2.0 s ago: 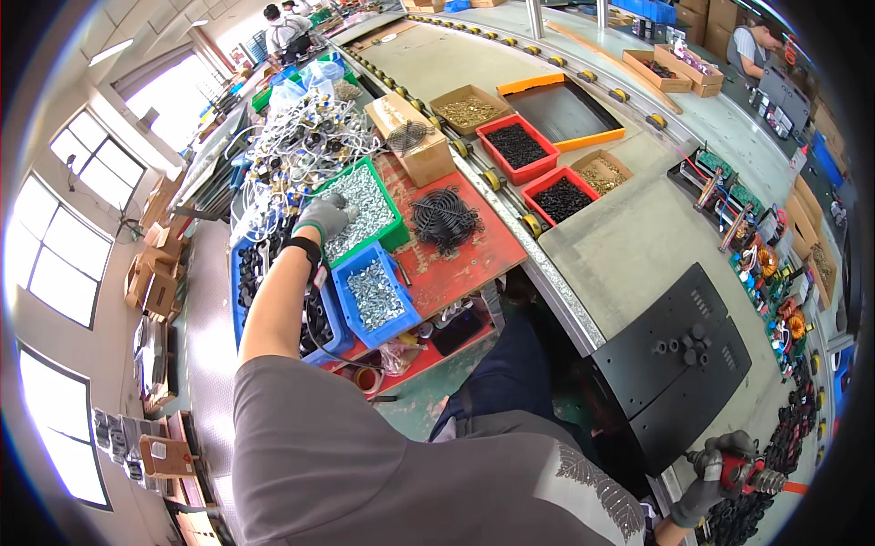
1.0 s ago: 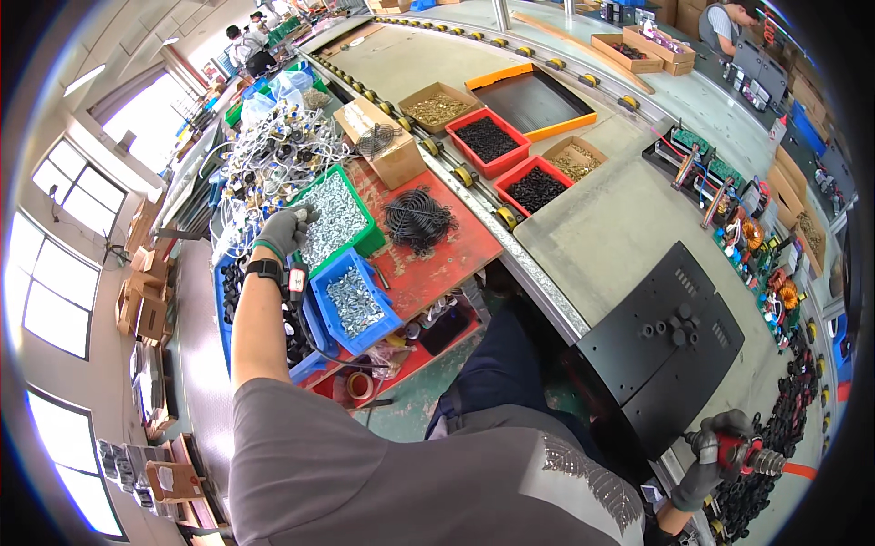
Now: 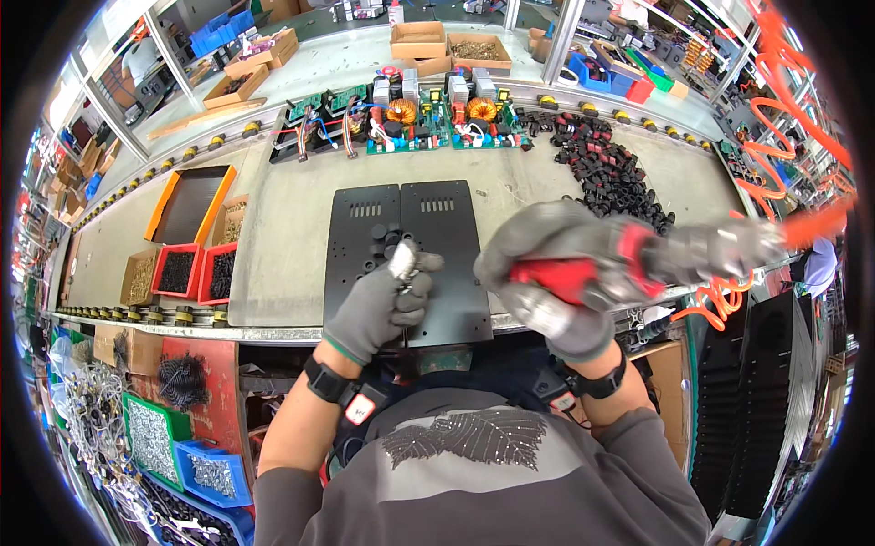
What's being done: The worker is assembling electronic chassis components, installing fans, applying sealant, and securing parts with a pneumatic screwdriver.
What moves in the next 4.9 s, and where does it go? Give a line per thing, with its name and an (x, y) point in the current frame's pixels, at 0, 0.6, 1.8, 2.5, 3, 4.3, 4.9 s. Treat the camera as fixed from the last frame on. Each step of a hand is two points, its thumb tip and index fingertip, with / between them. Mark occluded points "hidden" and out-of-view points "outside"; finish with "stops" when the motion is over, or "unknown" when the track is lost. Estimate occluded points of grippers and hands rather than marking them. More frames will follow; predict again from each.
red pneumatic screwdriver: (602, 270) (580, 274) (578, 326) (531, 301) (519, 283) (573, 258) (554, 270)
handful of silver screws: (406, 284) (435, 291) hidden hidden hidden (434, 314) (431, 302)
black rubber foot: (369, 266) (369, 266) (465, 333) hidden hidden (468, 326) (468, 326)
left hand: (409, 253)/(433, 263) (424, 280)/(445, 278) (466, 343)/(460, 324) (481, 342)/(471, 325) (479, 342)/(474, 325) (444, 318)/(454, 298) (417, 301)/(438, 290)
right hand: (504, 298)/(515, 243) (506, 313)/(518, 242) (510, 344)/(517, 327) (473, 329)/(476, 308) (474, 326)/(474, 303) (484, 306)/(483, 264) (462, 310)/(473, 258)

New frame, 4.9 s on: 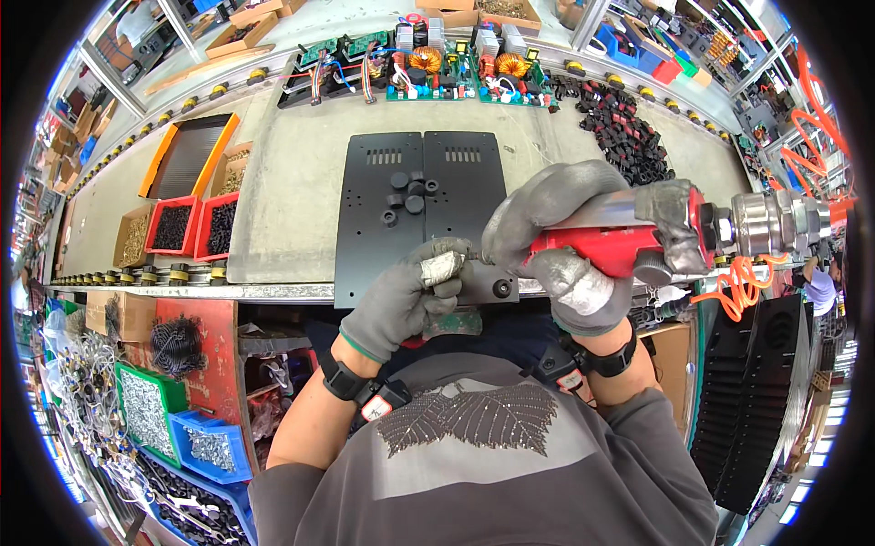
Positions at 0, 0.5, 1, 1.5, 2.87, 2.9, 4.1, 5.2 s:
red pneumatic screwdriver: (626, 235) (613, 228) (612, 235) (576, 260) (487, 230) (491, 224) (623, 220) (575, 228)
handful of silver screws: (459, 259) (459, 257) (460, 251) hidden hidden hidden (457, 256) (435, 261)
left hand: (445, 258)/(467, 247) (444, 253)/(463, 238) (454, 245)/(479, 249) (398, 236)/(383, 222) (461, 311)/(439, 294) (460, 312)/(439, 294) (438, 258)/(460, 256) (437, 241)/(452, 242)
right hand: (524, 270)/(534, 212) (519, 258)/(530, 194) (522, 266)/(532, 203) (479, 290)/(483, 264) (443, 294)/(433, 250) (443, 291)/(431, 245) (511, 260)/(521, 214) (479, 257)/(483, 218)

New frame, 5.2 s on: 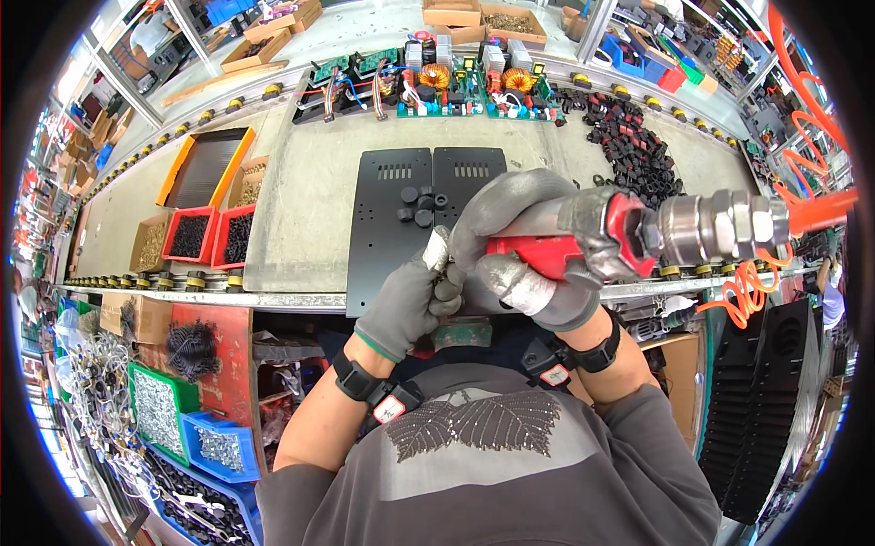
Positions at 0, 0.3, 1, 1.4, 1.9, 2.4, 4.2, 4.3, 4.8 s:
red pneumatic screwdriver: (567, 239) (566, 241) (562, 246) (518, 246) (468, 263) (432, 257) (518, 183) (533, 183) (633, 231)
handful of silver screws: (443, 273) hidden hidden hidden hidden hidden (378, 286) (383, 284) hidden
black rubber foot: (405, 214) (405, 214) (405, 214) (387, 227) (385, 310) hidden (419, 302) stops
left hand: (445, 254)/(459, 255) (426, 248)/(439, 239) (380, 226)/(374, 226) (402, 224)/(390, 208) (422, 317)/(408, 296) (424, 317)/(408, 304) (389, 252)/(413, 272) (377, 240)/(414, 268) (462, 259)/(480, 254)
right hand: (477, 268)/(480, 231) (480, 275)/(481, 247) (472, 280)/(472, 259) (442, 291)/(438, 254) (408, 310)/(400, 276) (388, 297)/(384, 271) (430, 270)/(418, 221) (449, 263)/(440, 217) (541, 262)/(555, 216)

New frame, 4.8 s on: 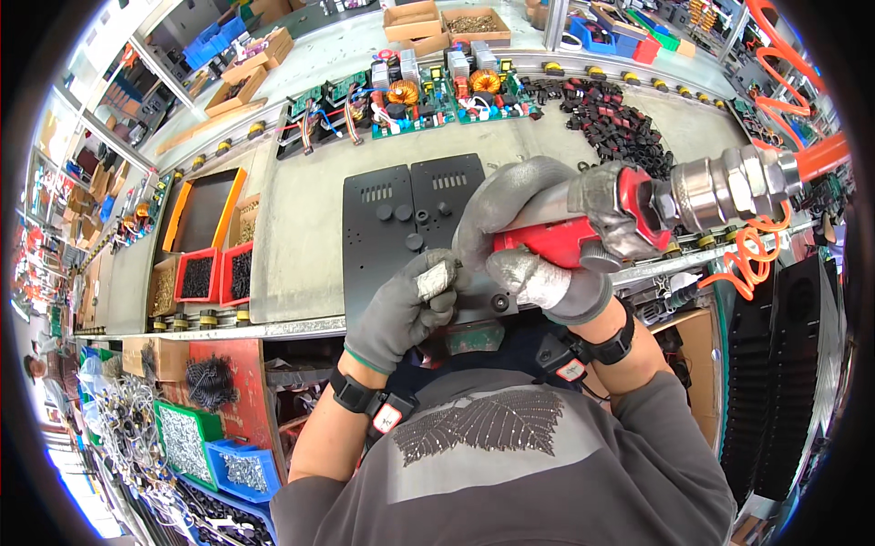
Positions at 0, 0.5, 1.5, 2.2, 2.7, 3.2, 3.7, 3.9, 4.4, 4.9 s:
red pneumatic screwdriver: (581, 222) (594, 221) (584, 215) (352, 268) (334, 281) (326, 280) (346, 218) (427, 236) (580, 193) (579, 204)
handful of silver screws: hidden hidden hidden hidden hidden hidden (346, 315) (388, 300) hidden hidden
black rubber foot: (414, 242) (414, 242) (397, 239) (341, 330) hidden hidden hidden hidden (371, 308) hidden
left hand: (440, 271)/(458, 264) (441, 258)/(454, 258) (406, 242)/(395, 238) (367, 336)/(357, 318) (380, 336)/(365, 324) (390, 342)/(373, 321) (336, 294)/(368, 296) (394, 299)/(409, 270) (436, 251)/(444, 254) (451, 228)/(460, 244)
right hand: (490, 269)/(490, 222) (508, 268)/(507, 222) (492, 257)/(498, 207) (324, 326)/(306, 298) (315, 330)/(302, 310) (318, 332)/(304, 314) (307, 304)/(290, 269) (363, 299)/(346, 264) (500, 241)/(499, 187) (502, 236)/(502, 209)

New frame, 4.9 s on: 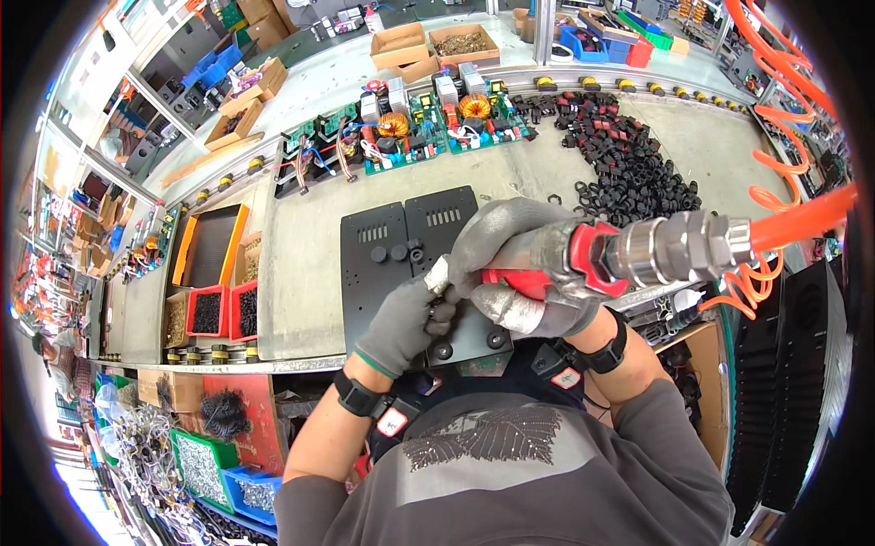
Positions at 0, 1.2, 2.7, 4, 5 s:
red pneumatic screwdriver: (554, 262) (473, 122) (484, 155) (429, 125) (398, 138)
black rubber foot: (417, 255) (459, 203) hidden hidden hidden
black rubber foot: (414, 244) hidden hidden (420, 205) (416, 209)
left hand: (443, 269)/(452, 284) (467, 213)/(457, 199) (401, 235)/(414, 231) (431, 215)/(418, 204) (425, 218)/(416, 208)
right hand: (476, 297)/(473, 274) (437, 148)/(440, 128) (400, 217)/(396, 162) (390, 162)/(388, 136) (377, 164)/(377, 153)

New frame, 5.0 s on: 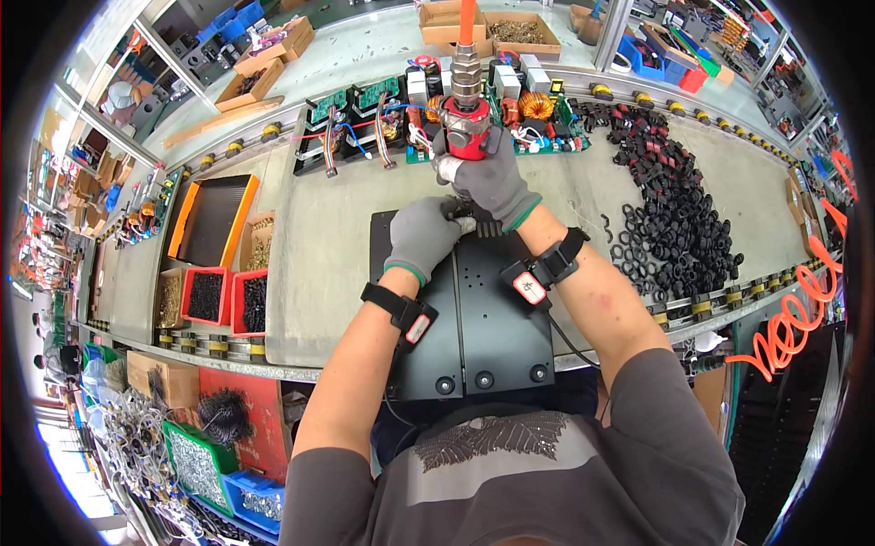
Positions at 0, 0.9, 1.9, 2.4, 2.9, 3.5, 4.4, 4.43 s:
red pneumatic screwdriver: (463, 132) (540, 99) (675, 432) (607, 364) (561, 202) (461, 132) (415, 134) (415, 135)
black rubber foot: hidden hidden hidden hidden (421, 239) (428, 219) stops
left hand: (471, 223)/(459, 208) (422, 185)/(421, 191) (416, 327)/(437, 316) (433, 289)/(449, 308) (434, 251)/(417, 234) (431, 229)/(428, 210) (388, 226)/(393, 211) (386, 231)/(391, 214)
right hand: (435, 159)/(436, 145) (515, 97)/(495, 82) (527, 463)/(537, 454) (469, 414)/(472, 370) (461, 255)/(462, 223) (410, 173)/(409, 139) (390, 174)/(392, 161) (389, 174)/(392, 161)

